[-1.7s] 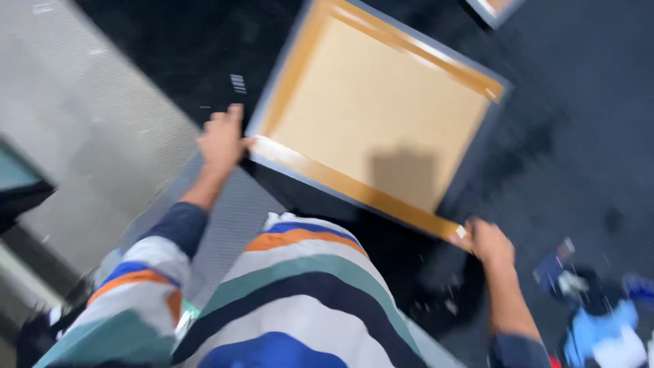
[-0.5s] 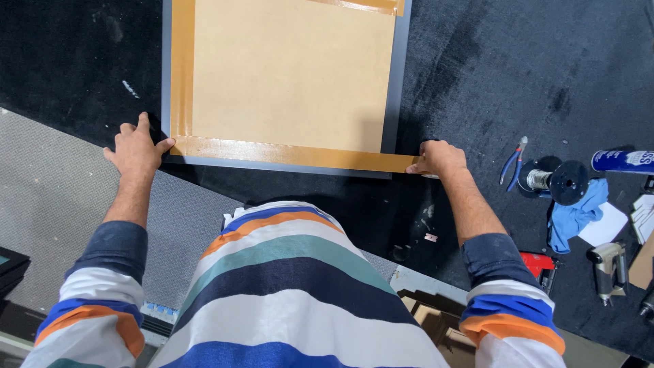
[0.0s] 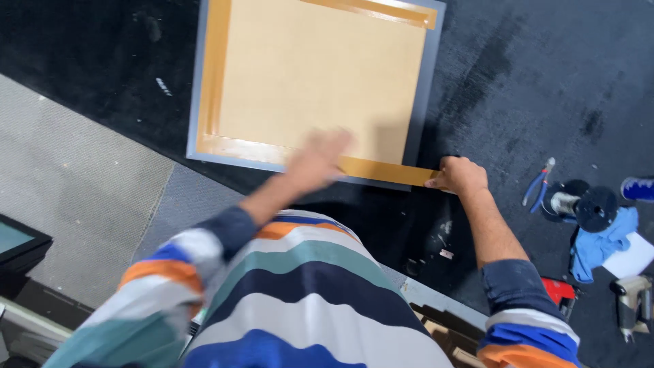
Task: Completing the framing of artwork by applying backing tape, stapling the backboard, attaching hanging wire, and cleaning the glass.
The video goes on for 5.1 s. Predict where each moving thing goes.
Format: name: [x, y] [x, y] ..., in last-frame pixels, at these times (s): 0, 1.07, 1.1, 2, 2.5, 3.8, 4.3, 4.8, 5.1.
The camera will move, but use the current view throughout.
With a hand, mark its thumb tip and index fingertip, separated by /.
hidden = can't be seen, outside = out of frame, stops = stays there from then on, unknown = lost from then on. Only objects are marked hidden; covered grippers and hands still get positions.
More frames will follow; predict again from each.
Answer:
roll of brown tape: [442, 180] [448, 182] [446, 181] [460, 186] [460, 186] [460, 186] [460, 186] [449, 184] [469, 230]
small razor blade: [447, 254] [447, 254] [447, 254] [449, 252] [433, 230] [400, 181] [423, 207] [446, 232] [446, 232]
left hand: [343, 172]/[350, 135] [204, 179]/[217, 140] [205, 180]/[216, 140] [205, 135]/[193, 116] [190, 133]/[183, 106] [357, 180]/[392, 168] [378, 178]/[395, 170] [373, 200]/[395, 179] [385, 220]/[394, 189]
right hand: [426, 184]/[441, 171] [426, 186]/[446, 178] [425, 185]/[446, 179] [444, 250]/[449, 246] [429, 230]/[438, 233] [398, 183]/[401, 177] [441, 220]/[457, 217] [436, 191]/[447, 187] [460, 241]/[441, 222]

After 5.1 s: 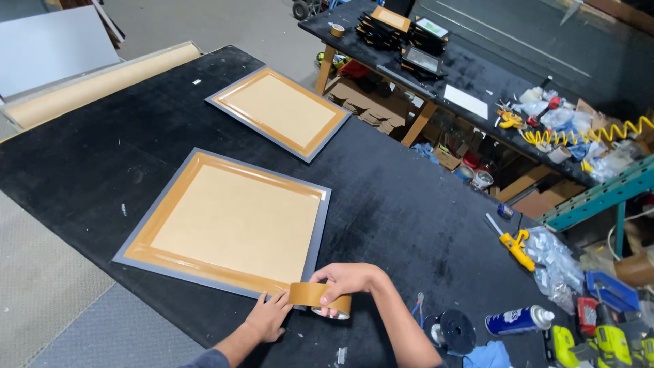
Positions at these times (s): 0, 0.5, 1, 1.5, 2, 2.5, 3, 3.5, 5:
black picture frame with brown backing: [235, 223] [232, 230] [225, 238] [220, 229] stops
roll of brown tape: [331, 303] [343, 318] [282, 318] [231, 331] [267, 318] [331, 317] [328, 316] stops
left hand: [284, 333]/[294, 301] [280, 330]/[282, 298] [116, 321]/[158, 310] [192, 310]/[198, 312] [164, 302]/[171, 268] [132, 300]/[132, 260] [125, 302]/[133, 264] [125, 302]/[130, 266] [262, 341]/[275, 303]
right hand: [321, 306]/[312, 298] [348, 309]/[343, 277] [283, 306]/[276, 287] [222, 331]/[212, 317] [253, 331]/[262, 308] [314, 322]/[334, 318] stops

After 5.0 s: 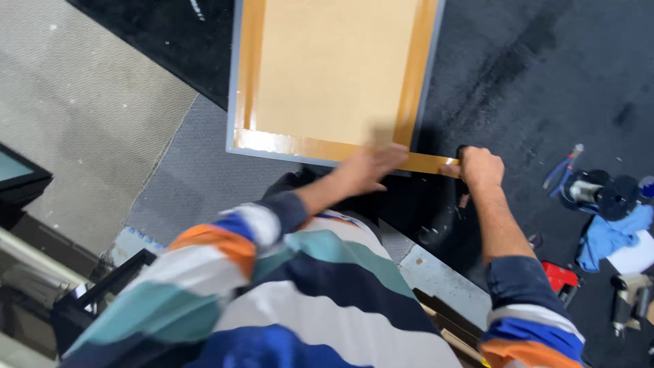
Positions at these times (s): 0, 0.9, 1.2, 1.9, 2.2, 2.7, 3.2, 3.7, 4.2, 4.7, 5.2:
roll of brown tape: [458, 167] [474, 174] [474, 174] [474, 174] [474, 174] [474, 174] [474, 174] [474, 174] [474, 174] [473, 160] [452, 167]
small razor blade: [464, 200] [464, 200] [464, 200] [464, 200] [454, 201] [413, 156] [412, 157] [411, 157] [410, 176] [492, 164] hidden
left hand: [384, 187]/[406, 156] [231, 154]/[261, 140] [231, 154]/[258, 140] [368, 185]/[394, 163] [361, 183]/[395, 161] [358, 186]/[395, 160] [359, 181]/[398, 160] [360, 179]/[398, 161] [362, 181]/[398, 161] [363, 191]/[399, 164] [364, 191]/[398, 163]
right hand: [441, 169]/[459, 164] [435, 147]/[429, 135] [374, 185]/[394, 154] [456, 202]/[466, 201] [448, 202]/[455, 202] [420, 154]/[424, 152] [410, 159]/[415, 152] [409, 160]/[414, 153] [405, 177]/[411, 171] [485, 161]/[483, 162] [451, 171]/[452, 172]

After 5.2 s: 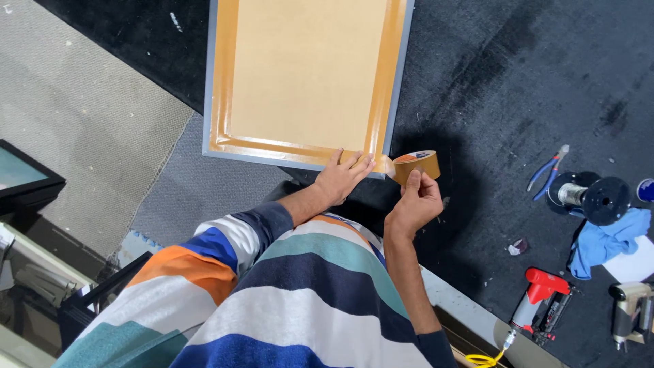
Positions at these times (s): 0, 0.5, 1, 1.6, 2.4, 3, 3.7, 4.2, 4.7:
black picture frame with brown backing: [305, 61] [305, 61] [305, 61] [305, 61] [302, 46] [291, 44] [295, 74] outside outside
roll of brown tape: [416, 167] [428, 146] [479, 174] stops
left hand: [340, 193]/[372, 165] [347, 188]/[358, 175] [360, 183]/[384, 163] [236, 175]/[255, 146] outside [251, 1]/outside [193, 148]/[174, 104] outside outside
right hand: [415, 170]/[417, 172] [426, 158]/[429, 160] [458, 177]/[459, 178] [346, 176]/[360, 150] [342, 177]/[361, 151] [361, 170]/[386, 152] [398, 167]/[427, 139] outside outside

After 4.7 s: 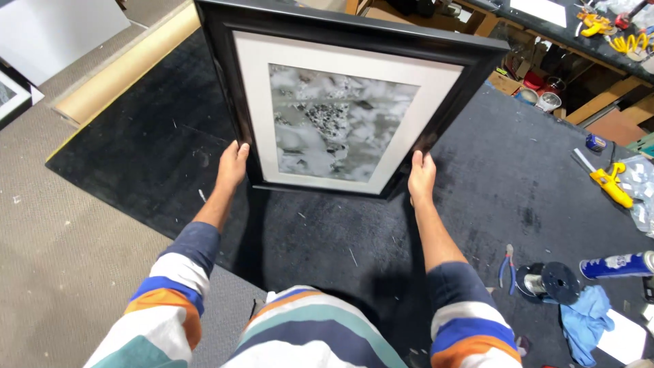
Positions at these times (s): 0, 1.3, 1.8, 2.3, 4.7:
black picture frame with brown backing: [337, 118] [360, 154] [355, 138] [336, 209] [402, 262]
left hand: [247, 146]/[246, 145] [262, 151]/[250, 150] [261, 179]/[262, 200] [277, 252]/[293, 264] outside
right hand: [418, 151]/[423, 143] [445, 108]/[452, 119] [399, 101]/[416, 99] [335, 259]/[328, 248] unknown

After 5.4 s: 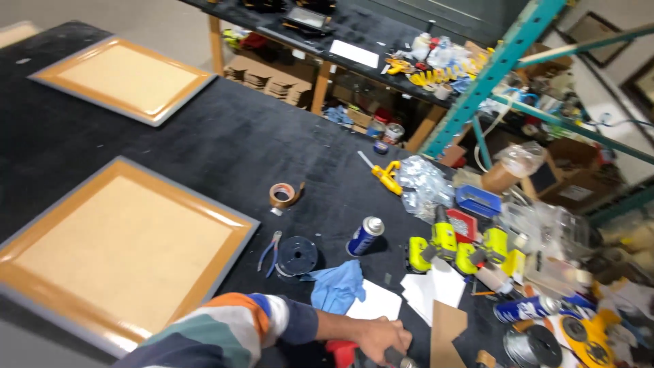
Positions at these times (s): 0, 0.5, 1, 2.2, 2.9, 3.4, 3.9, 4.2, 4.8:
silver pneumatic staple gun: [393, 358] [349, 330] [328, 357] [331, 345] [332, 340] [335, 334] [278, 350] [271, 344] [224, 300]
left hand: [380, 360]/[398, 360] [340, 352]/[338, 345] outside outside/[323, 366] outside/[322, 363] outside/[331, 360] outside/[288, 363] outside/[287, 366] [242, 354]/[259, 340]

